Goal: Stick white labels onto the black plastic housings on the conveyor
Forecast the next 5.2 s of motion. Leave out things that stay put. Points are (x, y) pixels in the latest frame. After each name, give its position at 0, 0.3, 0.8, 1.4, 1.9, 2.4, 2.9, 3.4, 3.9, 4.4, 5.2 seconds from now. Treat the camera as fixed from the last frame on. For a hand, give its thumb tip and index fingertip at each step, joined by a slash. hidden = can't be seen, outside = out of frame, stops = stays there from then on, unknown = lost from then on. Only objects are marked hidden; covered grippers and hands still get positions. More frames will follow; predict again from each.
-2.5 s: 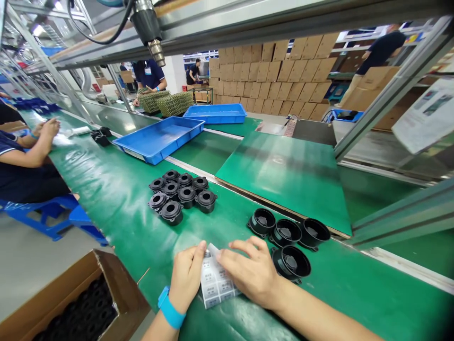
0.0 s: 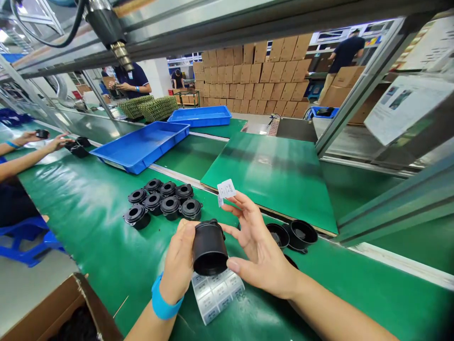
black plastic housing: (209, 248) (201, 247) (218, 238) (207, 235) (205, 236) stops
small white label: (221, 201) (214, 204) (223, 210) (234, 218) (226, 229) (212, 249) (210, 250) (209, 250) (208, 249) (209, 250) (211, 256)
small white label: (222, 191) (216, 195) (226, 196) (238, 198) (227, 201) (225, 203) (224, 203) (221, 206) (220, 205) hidden hidden
small white label: (228, 189) (221, 192) (226, 193) (249, 182) (236, 186) (221, 198) (219, 199) stops
left hand: (190, 220)/(207, 230) (183, 221)/(199, 231) (199, 226)/(210, 220) (194, 224)/(204, 218) (193, 225)/(198, 216) (194, 233)/(197, 219) (194, 231)/(197, 218) (195, 231)/(198, 219) (194, 231)/(199, 219) (195, 232)/(200, 219) (200, 240)/(196, 216)
right hand: (225, 258)/(233, 194) (221, 258)/(227, 198) (224, 255)/(226, 202) (241, 221)/(256, 186) (231, 227)/(243, 191) (218, 250)/(228, 205) (217, 252)/(227, 205) (216, 251)/(224, 207) (214, 253)/(223, 207) (215, 255)/(221, 207) (212, 263)/(222, 208)

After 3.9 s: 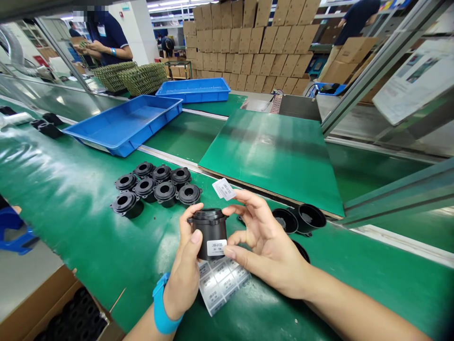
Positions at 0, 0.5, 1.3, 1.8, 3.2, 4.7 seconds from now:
black plastic housing: (210, 234) (211, 234) (210, 235) (206, 224) (232, 198) (232, 198)
black plastic housing: (189, 195) (189, 195) (189, 195) (189, 195) (222, 221) (226, 230)
small white label: (228, 193) hidden hidden hidden (242, 171) (235, 178)
small white label: (221, 188) (222, 190) (225, 188) (268, 159) (250, 160) (247, 160)
left hand: (195, 224)/(199, 207) (197, 225)/(200, 207) (203, 234)/(197, 204) (214, 229)/(200, 202) (199, 201)/(209, 215) (212, 209)/(221, 207)
right hand: (223, 250)/(234, 195) (223, 252)/(230, 196) (219, 259)/(235, 198) (226, 250)/(276, 169) (247, 237)/(255, 166) (235, 249)/(251, 166)

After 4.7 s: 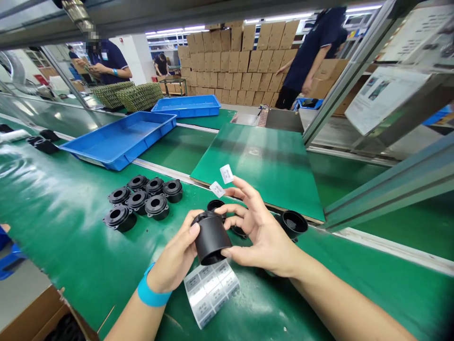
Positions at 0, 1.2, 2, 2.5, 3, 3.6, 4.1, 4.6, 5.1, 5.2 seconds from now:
black plastic housing: (211, 238) (200, 230) (201, 231) (200, 230) (200, 229) (209, 239) (202, 233) (195, 226) stops
small white label: (217, 189) (215, 240) (210, 244) (210, 245) (213, 244) (222, 254) (215, 248) (208, 239) (214, 238) (212, 237)
small white label: (226, 173) (219, 197) (217, 206) (217, 206) (217, 207) (223, 193) (216, 196) (228, 195) (216, 202) (218, 199)
left hand: (198, 219)/(208, 217) (190, 221)/(194, 209) (193, 225)/(195, 211) (195, 229)/(196, 211) (205, 230)/(196, 210) (192, 243)/(191, 220) (190, 236)/(191, 215) (183, 231)/(182, 212) (191, 232)/(186, 214) (189, 232)/(186, 214)
right hand: (219, 255)/(230, 179) (220, 236)/(225, 201) (218, 241)/(222, 208) (217, 241)/(221, 207) (217, 240)/(222, 209) (208, 267)/(226, 200) (212, 243)/(219, 201) (228, 229)/(232, 201) (200, 254)/(223, 208) (200, 258)/(224, 206)

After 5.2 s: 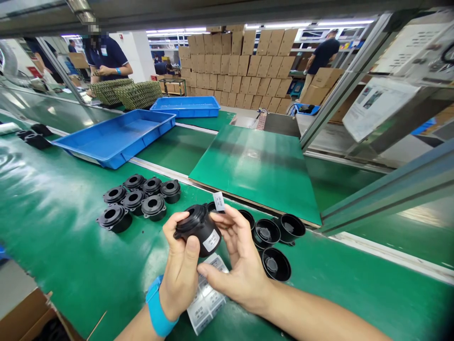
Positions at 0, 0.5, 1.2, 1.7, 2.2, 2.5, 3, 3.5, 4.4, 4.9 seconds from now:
black plastic housing: (199, 230) (185, 220) (225, 232) stops
black plastic housing: (153, 207) (153, 207) (153, 207) (183, 224) (196, 245) (202, 237) (203, 228) (198, 230) stops
small white label: (219, 201) (251, 183) (258, 180) (239, 189) (204, 202) (212, 196) (229, 191) (222, 224) (206, 244) (207, 246)
left hand: (188, 235)/(185, 215) (194, 220)/(171, 201) (208, 235)/(199, 206) (165, 204)/(170, 217) (179, 210)/(191, 236) (184, 211)/(199, 218) (189, 214)/(197, 209) (183, 214)/(193, 206) (189, 222)/(193, 212) (190, 222)/(192, 211)
right hand: (199, 262)/(225, 208) (236, 229)/(257, 191) (253, 216)/(264, 188) (243, 219)/(244, 195) (203, 274)/(207, 206) (206, 256)/(215, 199) (223, 245)/(233, 197) (229, 221)/(228, 222) (211, 246)/(217, 213) (210, 253)/(218, 215)

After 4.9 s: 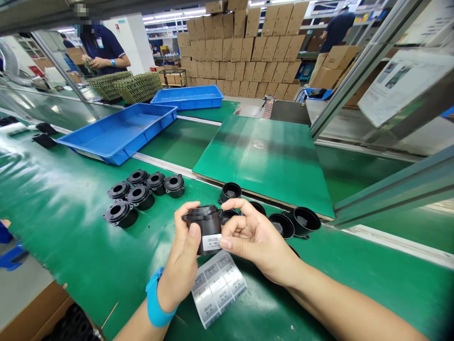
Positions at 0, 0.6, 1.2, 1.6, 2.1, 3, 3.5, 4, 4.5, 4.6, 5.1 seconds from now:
sheet of white labels: (219, 289) (219, 289) (219, 289) (219, 289) (219, 289) (211, 295) (210, 298) (204, 300) (203, 294) (202, 294) (200, 300)
black plastic housing: (205, 229) (205, 229) (204, 227) (212, 232) (184, 212) (219, 207) stops
small white label: (212, 242) (212, 242) (213, 242) (220, 249) hidden hidden hidden hidden hidden hidden hidden
left hand: (194, 218)/(196, 206) (195, 224)/(197, 207) (185, 226)/(186, 209) (188, 232)/(185, 210) (198, 212)/(186, 197) (206, 284)/(204, 266) (199, 275)/(201, 274) (194, 274)/(195, 273) (191, 270)/(193, 281) (189, 270)/(192, 279) (188, 267)/(191, 272)
right hand: (216, 251)/(223, 210) (216, 250)/(224, 211) (220, 252)/(228, 194) (236, 212)/(217, 200) (257, 201)/(259, 188) (218, 279)/(208, 254) (210, 274)/(207, 269) (202, 272)/(204, 273) (206, 265)/(205, 257) (210, 259)/(208, 255) (202, 265)/(189, 245)

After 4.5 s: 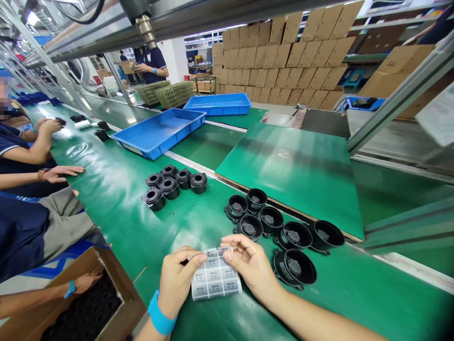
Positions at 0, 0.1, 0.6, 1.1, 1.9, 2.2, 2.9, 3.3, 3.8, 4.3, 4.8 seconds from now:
sheet of white labels: (216, 275) (215, 274) (213, 278) (207, 278) (225, 272) stops
black plastic housing: (153, 199) (153, 199) (153, 199) (153, 199) (153, 199) (151, 204) (228, 226) (231, 215) (228, 215) (229, 223) (230, 226)
small white label: hidden hidden hidden hidden (224, 223) (234, 225) (244, 177) (260, 187) (280, 200) (252, 216) (241, 228)
small white label: hidden hidden hidden hidden (235, 201) (247, 198) (251, 169) (249, 173) (288, 175) (257, 176) hidden
small white label: hidden hidden hidden hidden (251, 192) (265, 189) (256, 167) (260, 167) (315, 165) (267, 175) (254, 183)
left hand: (207, 253)/(208, 263) (206, 252)/(207, 262) (206, 249)/(207, 256) (195, 244)/(201, 265) (175, 223)/(157, 206) (154, 201)/(148, 199) (210, 198)/(223, 208) (211, 199)/(223, 197) (218, 204)/(224, 200) (220, 212)/(219, 200) (220, 218)/(219, 202)
right hand: (222, 249)/(220, 245) (226, 245)/(224, 244) (218, 249)/(210, 229) (210, 253)/(202, 233) (235, 225)/(254, 195) (249, 225)/(273, 194) (255, 229)/(261, 173) (236, 231)/(263, 172) (288, 197)/(321, 167) (260, 213)/(272, 178) (247, 227)/(260, 185)

